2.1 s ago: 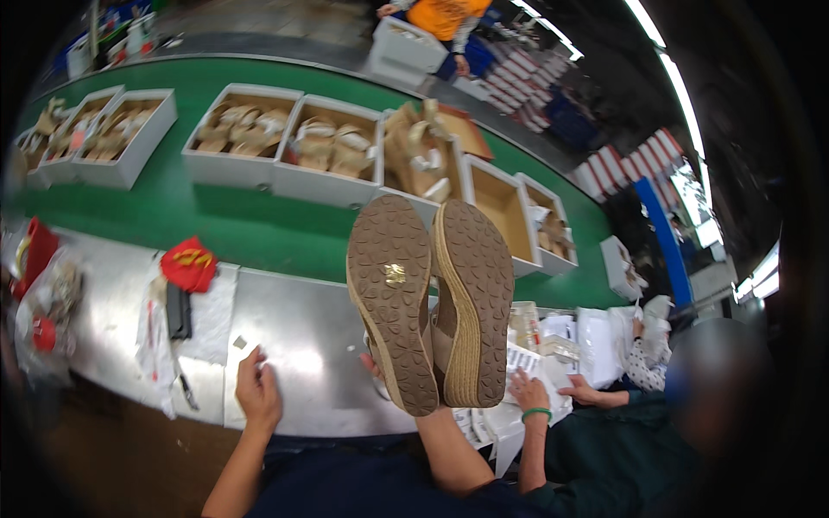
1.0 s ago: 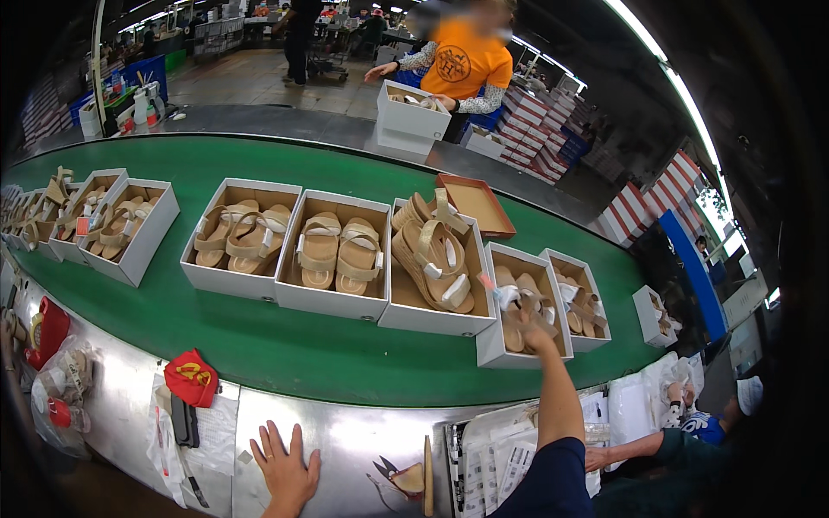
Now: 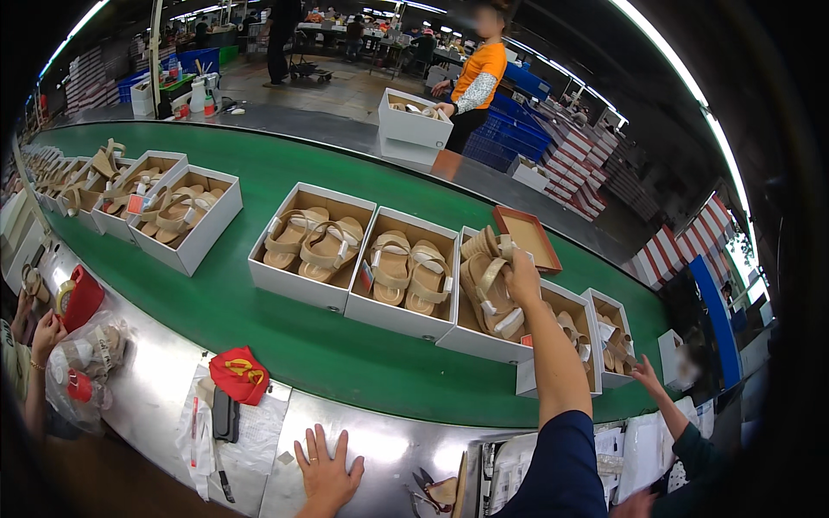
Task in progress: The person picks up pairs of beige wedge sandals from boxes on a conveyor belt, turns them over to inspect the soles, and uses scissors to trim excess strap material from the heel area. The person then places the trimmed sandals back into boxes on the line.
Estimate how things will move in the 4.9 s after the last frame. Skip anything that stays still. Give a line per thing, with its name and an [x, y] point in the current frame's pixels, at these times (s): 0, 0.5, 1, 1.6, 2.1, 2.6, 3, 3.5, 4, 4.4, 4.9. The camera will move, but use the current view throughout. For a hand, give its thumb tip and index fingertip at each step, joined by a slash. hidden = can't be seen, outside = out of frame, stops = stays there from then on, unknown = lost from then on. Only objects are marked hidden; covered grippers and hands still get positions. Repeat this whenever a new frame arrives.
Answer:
beige wedge sandal with hang tag: [492, 295] [444, 360] [331, 462] [332, 468] [327, 477] [338, 474] [343, 476] [341, 473] [335, 472] [341, 486] [342, 488]
beige wedge sandal: [490, 256] [449, 276] [384, 488] [386, 482] [393, 482] [386, 490] [386, 490] [394, 482] [409, 483] [423, 503] [427, 505]
left hand: [362, 461]/[344, 435] [322, 441]/[316, 419] [297, 489]/[307, 465] [316, 505]/[309, 480] [302, 514]/[289, 481] [313, 513]/[298, 479] [307, 516]/[296, 483] outside/[310, 496] [306, 497]/[331, 485] [303, 512]/[341, 499] outside/[338, 499]
right hand: [504, 267]/[510, 251] [499, 330]/[505, 326] [403, 435]/[399, 417] [415, 511]/[416, 486] [435, 507]/[429, 485] outside outside/[414, 515] outside/[451, 487] [438, 500]/[407, 488] [448, 517]/[415, 504] outside/[412, 498]

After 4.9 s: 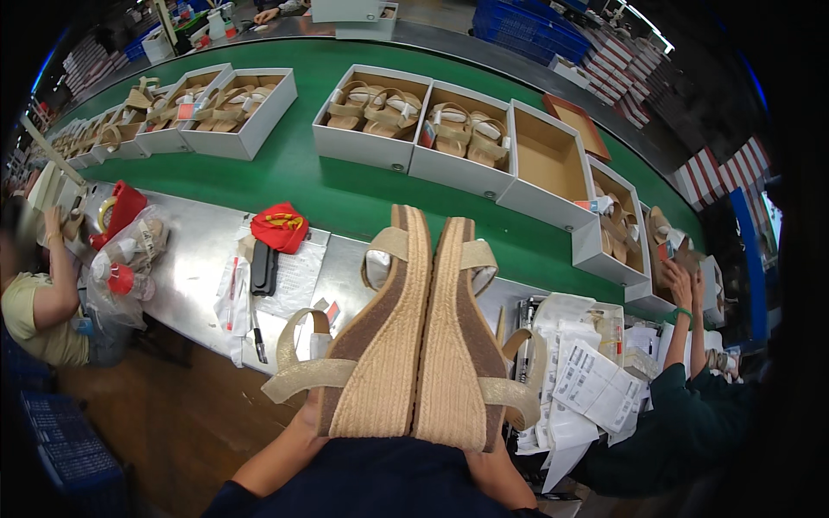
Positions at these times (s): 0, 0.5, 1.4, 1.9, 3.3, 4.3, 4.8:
beige wedge sandal with hang tag: [376, 337] [383, 333] [368, 324] [367, 328] [376, 345] [408, 257] [400, 285]
beige wedge sandal: [460, 343] [471, 343] [488, 334] [493, 335] [467, 346] [485, 273] [496, 301]
left hand: [332, 364]/[370, 345] [343, 362]/[358, 328] [357, 355]/[340, 296] [354, 357]/[337, 297] [352, 358]/[346, 318] [369, 304]/[402, 290] [342, 321]/[392, 300]
right hand: [477, 372]/[446, 349] [481, 378]/[466, 345] [486, 369]/[508, 311] [485, 378]/[517, 315] [492, 366]/[511, 325] [500, 320]/[470, 293] [500, 341]/[461, 307]

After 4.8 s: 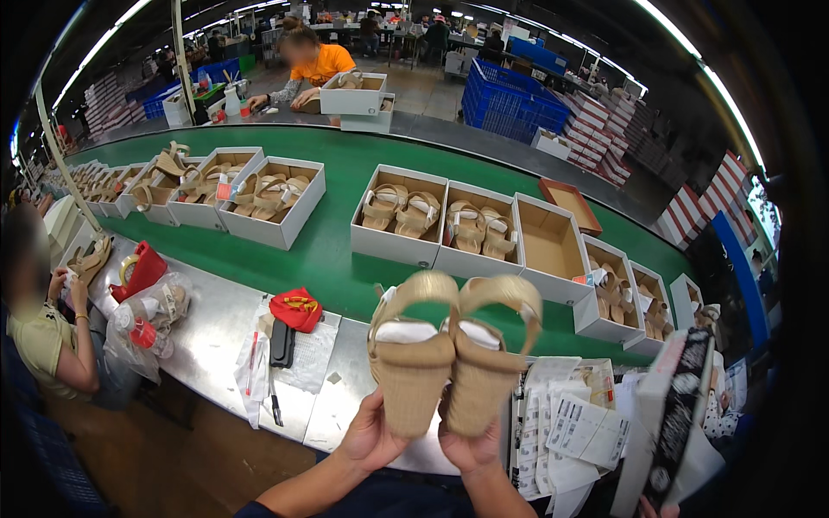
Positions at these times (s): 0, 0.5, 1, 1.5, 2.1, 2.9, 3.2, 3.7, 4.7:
beige wedge sandal with hang tag: [412, 356] [381, 397] [379, 387] [345, 392] [341, 367] [363, 389] [367, 392] [378, 393] [374, 399]
beige wedge sandal: [487, 356] [476, 403] [450, 391] [404, 368] stops
tan rubber cleaning block: hidden hidden hidden [469, 410] [499, 394] [433, 401] [426, 380] [455, 405] [430, 374]
left hand: [366, 386]/[405, 369] [384, 415]/[371, 363] [371, 394]/[361, 359] [320, 405]/[322, 388] [353, 403]/[304, 364] [392, 404]/[370, 355] [398, 411]/[381, 364] [405, 414]/[390, 365] [407, 428]/[395, 381]
right hand: [496, 394]/[463, 371] [472, 417]/[485, 377] [451, 408]/[461, 374] [468, 407]/[473, 399] [493, 395]/[499, 391] [402, 400]/[427, 380] [392, 376]/[413, 354] [432, 405]/[456, 382] [416, 378]/[433, 353]

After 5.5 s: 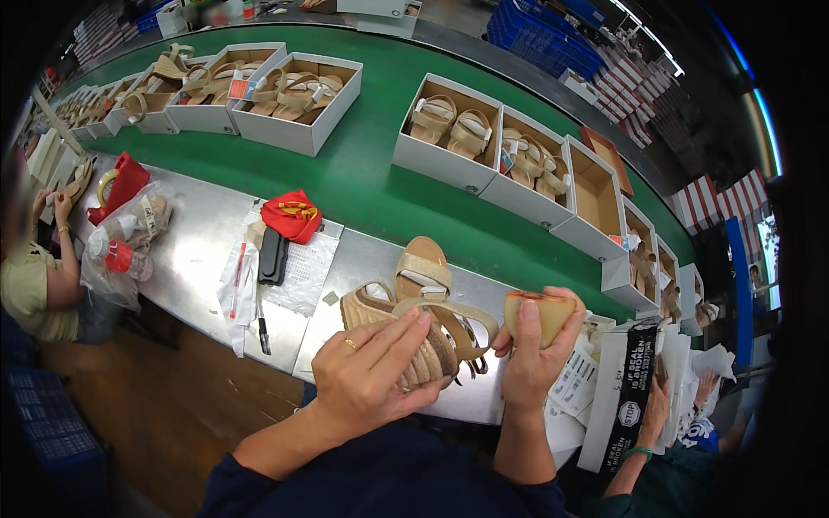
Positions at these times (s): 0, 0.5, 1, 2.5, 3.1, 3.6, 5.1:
beige wedge sandal with hang tag: [404, 339] [348, 317] [345, 295] [400, 335] [400, 291] [406, 292] [416, 295]
beige wedge sandal: [425, 287] [425, 287] [453, 307] [492, 352] [526, 311] [536, 320] [526, 320]
tan rubber cleaning block: [539, 317] [481, 354] [474, 344] stops
left hand: [431, 372]/[424, 317] [350, 379]/[302, 344] [331, 344]/[317, 318] [372, 371]/[392, 340] [395, 364]/[356, 287] [396, 361]/[353, 287] [396, 366]/[353, 301]
right hand: [520, 304]/[533, 289] [478, 354]/[502, 332] [378, 363]/[407, 328] [500, 399]/[469, 368] [477, 365]/[528, 326] [479, 372]/[529, 336] [486, 382]/[532, 348]

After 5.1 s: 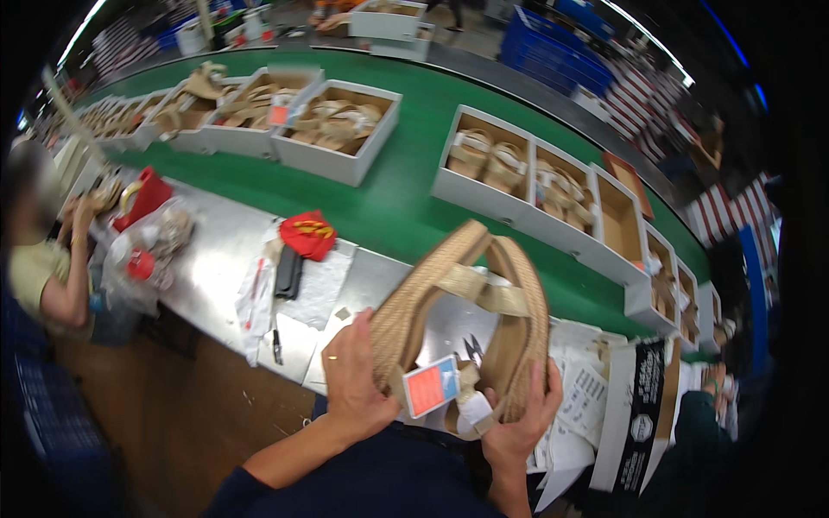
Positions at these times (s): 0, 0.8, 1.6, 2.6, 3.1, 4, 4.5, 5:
beige wedge sandal with hang tag: [421, 311] [412, 315] [389, 348] [373, 336] [386, 335] [374, 267] [399, 291] [358, 306]
beige wedge sandal: [516, 330] [524, 346] [517, 371] [470, 350] [471, 345] [529, 291] [471, 304] [409, 308]
left hand: [401, 378]/[360, 314] [378, 371]/[355, 332] [295, 380]/[371, 368] [338, 391]/[347, 307] [358, 393]/[359, 310] [327, 296]/[336, 271] [342, 318]/[390, 309] [322, 329]/[348, 314]
right hand: [490, 396]/[534, 363] [507, 408]/[552, 390] [556, 417]/[496, 383] [494, 409]/[506, 337] [473, 418]/[506, 340] [555, 338]/[538, 306] [484, 342]/[454, 316] [430, 348]/[428, 338]

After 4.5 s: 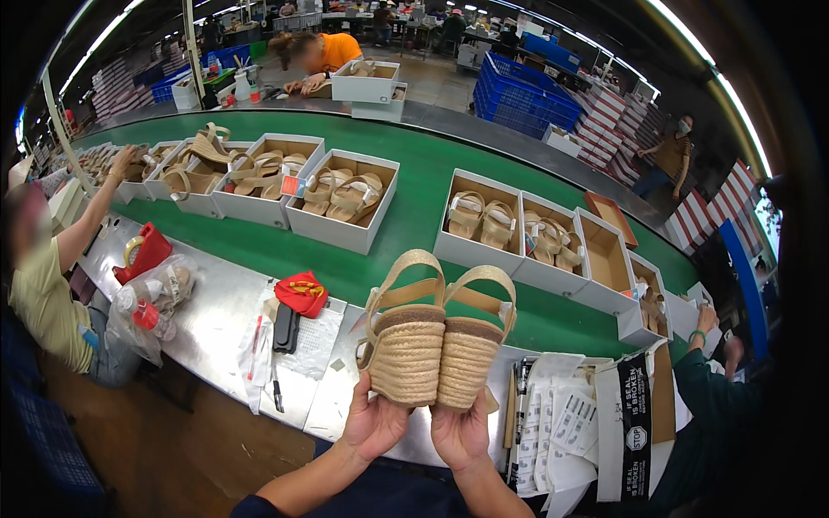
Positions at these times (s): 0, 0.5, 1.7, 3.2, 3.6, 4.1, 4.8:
beige wedge sandal with hang tag: [407, 343] [369, 359] [375, 382] [344, 362] [342, 361] [364, 355] [374, 363]
beige wedge sandal: [471, 350] [413, 360] stops
tan rubber cleaning block: [490, 401] [490, 401] [434, 363] [482, 392] stops
left hand: [357, 369]/[400, 359] [338, 381]/[360, 367] [394, 408]/[385, 358] [332, 363]/[333, 339] [316, 361]/[320, 338] [367, 376]/[341, 344] [385, 382]/[358, 344]
right hand: [486, 380]/[458, 360] [436, 394]/[433, 385] [402, 358]/[413, 344] [505, 406]/[511, 391] [503, 405]/[511, 386] [497, 394]/[508, 384] [501, 400]/[510, 384]

